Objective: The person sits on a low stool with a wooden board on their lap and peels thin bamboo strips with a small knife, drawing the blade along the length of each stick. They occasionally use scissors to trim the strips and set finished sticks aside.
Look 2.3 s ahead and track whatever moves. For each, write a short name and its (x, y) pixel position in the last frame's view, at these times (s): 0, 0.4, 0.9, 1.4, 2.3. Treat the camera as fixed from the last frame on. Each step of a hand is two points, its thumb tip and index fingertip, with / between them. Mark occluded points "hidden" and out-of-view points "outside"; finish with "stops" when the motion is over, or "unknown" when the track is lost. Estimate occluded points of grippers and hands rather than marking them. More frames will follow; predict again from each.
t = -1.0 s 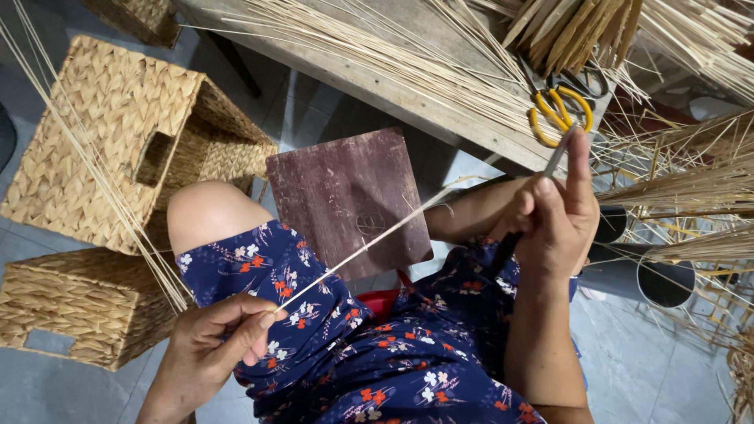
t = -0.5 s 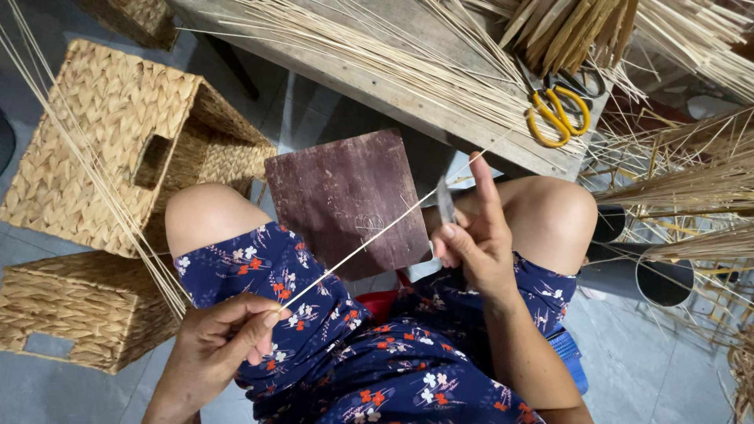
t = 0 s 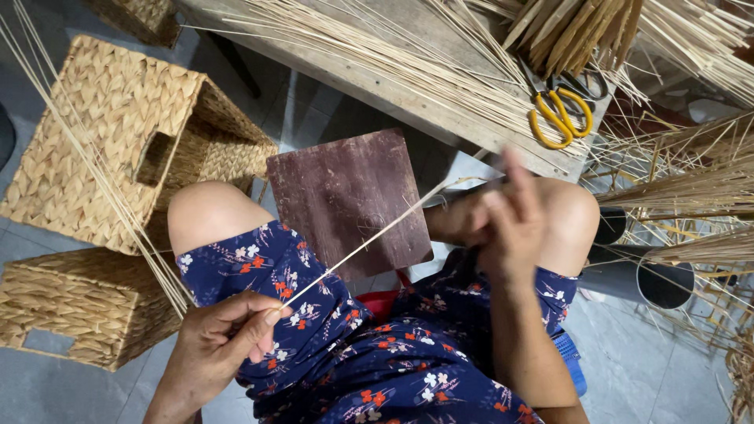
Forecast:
thin bamboo strip: (368, 243) (379, 236) (396, 232) (486, 163) (435, 218)
small knife: (495, 206) (420, 243) (427, 236) (400, 264) (404, 256)
left hand: (272, 315)/(285, 312) (309, 301)/(322, 301) (359, 270)/(359, 260) (382, 270)/(384, 266) (373, 290)/(374, 288)
right hand: (488, 195)/(511, 152) (441, 248)/(431, 196) (426, 245)/(415, 205) (407, 276)/(392, 251) (413, 268)/(403, 248)

